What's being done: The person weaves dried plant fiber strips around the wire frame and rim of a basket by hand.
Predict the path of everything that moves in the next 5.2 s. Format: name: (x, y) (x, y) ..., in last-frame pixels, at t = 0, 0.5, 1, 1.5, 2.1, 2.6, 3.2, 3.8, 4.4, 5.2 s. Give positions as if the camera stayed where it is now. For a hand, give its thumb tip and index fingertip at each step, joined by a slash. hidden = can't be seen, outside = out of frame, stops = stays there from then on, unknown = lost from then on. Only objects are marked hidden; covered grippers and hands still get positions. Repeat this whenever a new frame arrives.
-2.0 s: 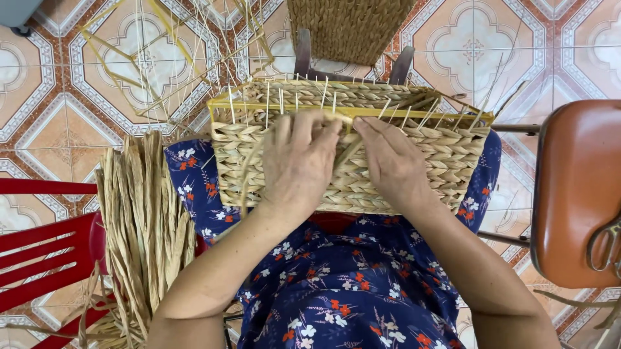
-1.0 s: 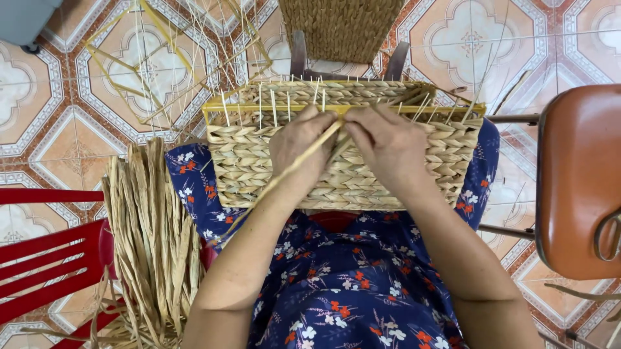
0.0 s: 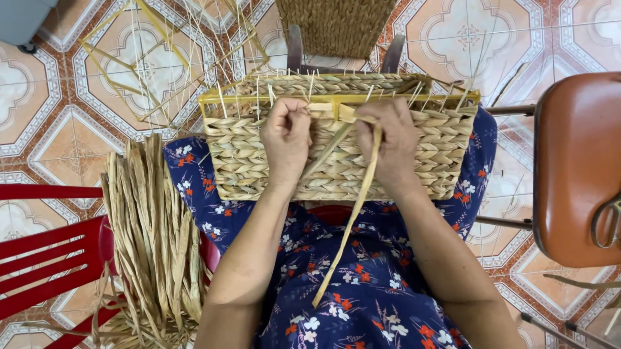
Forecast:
woven basket with yellow wire frame: (338, 142) (338, 142) (341, 142) (343, 144) (348, 143) (357, 150) (353, 141) (355, 143) (351, 141) (350, 145)
dried fiber strip: (361, 199) (464, 133) (424, 112) (279, 137) (221, 166) (261, 181) (261, 181) (261, 181) (261, 181) (233, 93)
left hand: (303, 112)/(306, 115) (316, 129)/(303, 144) (291, 135)/(294, 136) (230, 142)/(240, 144) (169, 181)/(197, 153) (271, 202)/(232, 173) (349, 180)/(330, 151) (328, 154)/(313, 137) (301, 130)/(298, 123) (313, 148)/(293, 138)
right hand: (358, 121)/(360, 117) (441, 114)/(434, 98) (505, 133)/(508, 117) (498, 130)/(502, 123) (494, 130)/(501, 124) (476, 120)/(483, 99) (488, 104)/(512, 80) (345, 119)/(343, 109) (344, 118)/(335, 113) (322, 118)/(323, 112)

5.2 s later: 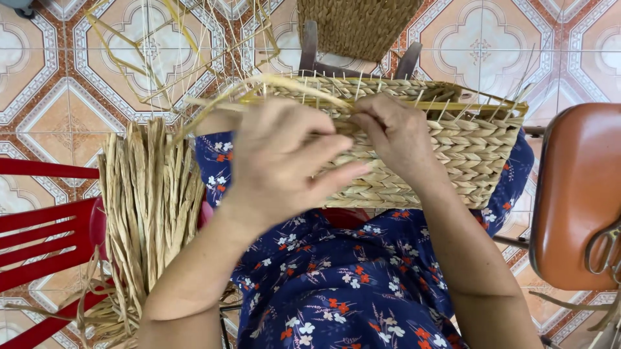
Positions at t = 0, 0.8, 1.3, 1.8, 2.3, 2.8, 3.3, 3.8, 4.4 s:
dried fiber strip: (267, 80) (305, 138) (288, 134) stops
long dried fiber strip: hidden hidden hidden hidden (49, 192) (117, 176) (206, 154) (209, 154) (202, 162)
left hand: (360, 148)/(339, 136) (322, 133)/(310, 106) (123, 144)/(110, 135) (178, 167)/(169, 165) outside (28, 160)/(18, 149) (357, 138)/(352, 128) (363, 141)/(353, 128) (338, 154)/(334, 135)
right hand: (356, 116)/(357, 110) (358, 120)/(353, 110) (408, 111)/(408, 92) (423, 133)/(420, 135) (415, 131)/(410, 132) (405, 131)/(399, 121) (379, 131)/(383, 130) (369, 157)/(374, 155) (359, 108)/(363, 104)

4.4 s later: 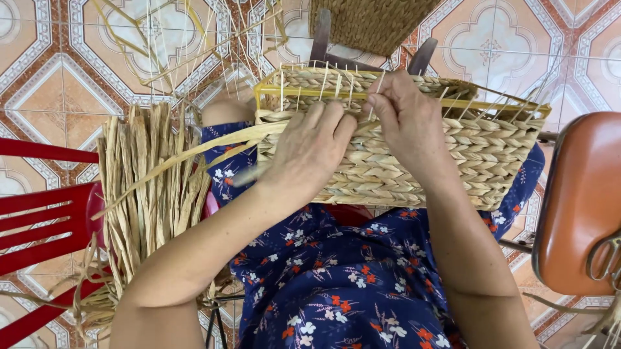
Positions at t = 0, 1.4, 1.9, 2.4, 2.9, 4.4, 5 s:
long dried fiber strip: (209, 145) (190, 203) (147, 113) (187, 98) (284, 117) (239, 181) (293, 158)
left hand: (347, 144)/(346, 124) (327, 141)/(335, 107) (321, 118)/(299, 96) (342, 111)/(335, 116) (271, 122)/(254, 126) (324, 116)/(323, 122) (276, 123)/(272, 119)
right hand: (372, 97)/(377, 93) (358, 102)/(362, 94) (335, 112)/(336, 103) (356, 104)/(351, 96) (339, 105)/(343, 102) (339, 105)/(338, 98) (329, 102)/(332, 99)

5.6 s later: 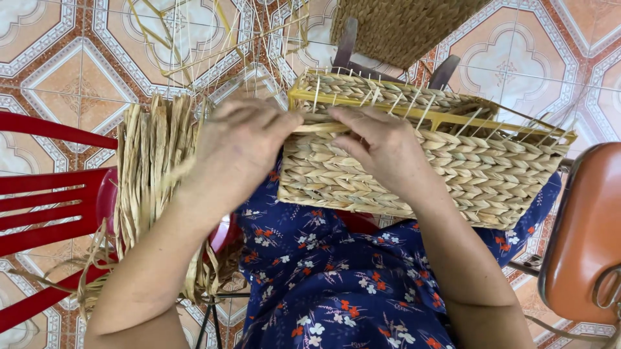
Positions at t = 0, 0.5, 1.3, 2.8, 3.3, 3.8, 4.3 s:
long dried fiber strip: (301, 128) (206, 65) (281, 114) (192, 174) (291, 119) (283, 115) (242, 34)
left hand: (282, 129)/(298, 119) (330, 114)/(327, 119) (280, 120)/(269, 113) (319, 128)/(319, 125) (278, 122)/(269, 98) (271, 121)/(269, 110) (299, 136)/(285, 130)
right hand: (331, 142)/(332, 113) (347, 113)/(351, 101) (338, 105)/(345, 106) (325, 104)/(318, 97) (323, 101)/(324, 97) (300, 127)/(300, 102) (307, 106)/(310, 96)

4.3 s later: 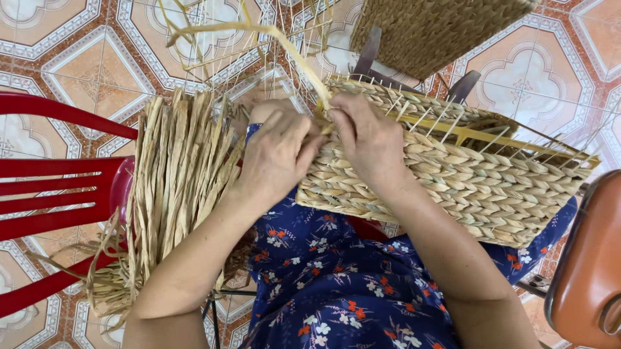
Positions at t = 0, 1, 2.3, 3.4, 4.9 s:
woven basket with yellow wire frame: (441, 165) (436, 166) (434, 168) (433, 170) (395, 173)
long dried fiber strip: (277, 35) (276, 151) (233, 110) (223, 96) (405, 256)
left hand: (322, 139)/(308, 133) (300, 98)/(304, 107) (166, 90)/(177, 91) (301, 113)/(298, 104) (291, 178)/(283, 144)
right hand: (333, 111)/(338, 101) (359, 145)/(352, 132) (448, 194)/(439, 190) (325, 105)/(311, 82) (507, 214)/(511, 208)

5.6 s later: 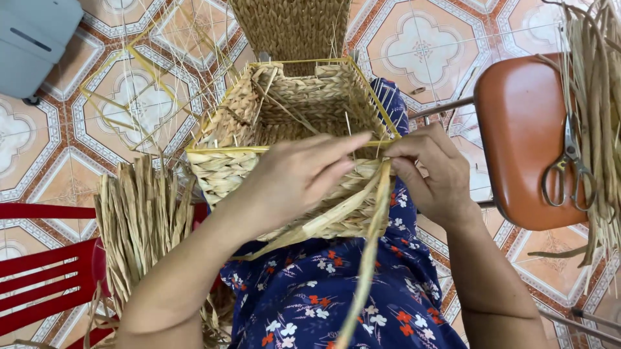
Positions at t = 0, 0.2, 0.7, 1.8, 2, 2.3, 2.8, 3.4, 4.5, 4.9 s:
long dried fiber strip: (369, 252) (344, 206) (348, 201) (212, 148) (202, 138) (222, 240) (217, 159) (305, 116) (329, 194) (338, 160)
left hand: (353, 167)/(366, 138) (388, 165)/(390, 145) (336, 170)/(339, 159) (334, 262)/(315, 222) (350, 173)/(342, 145) (372, 195)/(376, 184) (308, 179)/(305, 159) (315, 207)/(300, 178) (346, 159)/(350, 142) (330, 166)/(321, 150)
right hand: (389, 158)/(393, 151) (395, 151)/(397, 148) (382, 156)/(384, 148) (368, 160)/(375, 151) (375, 157)/(378, 150) (375, 151)/(372, 141) (367, 148)/(370, 145) (351, 156)/(354, 140) (350, 141)/(347, 143) (343, 141)/(334, 146)

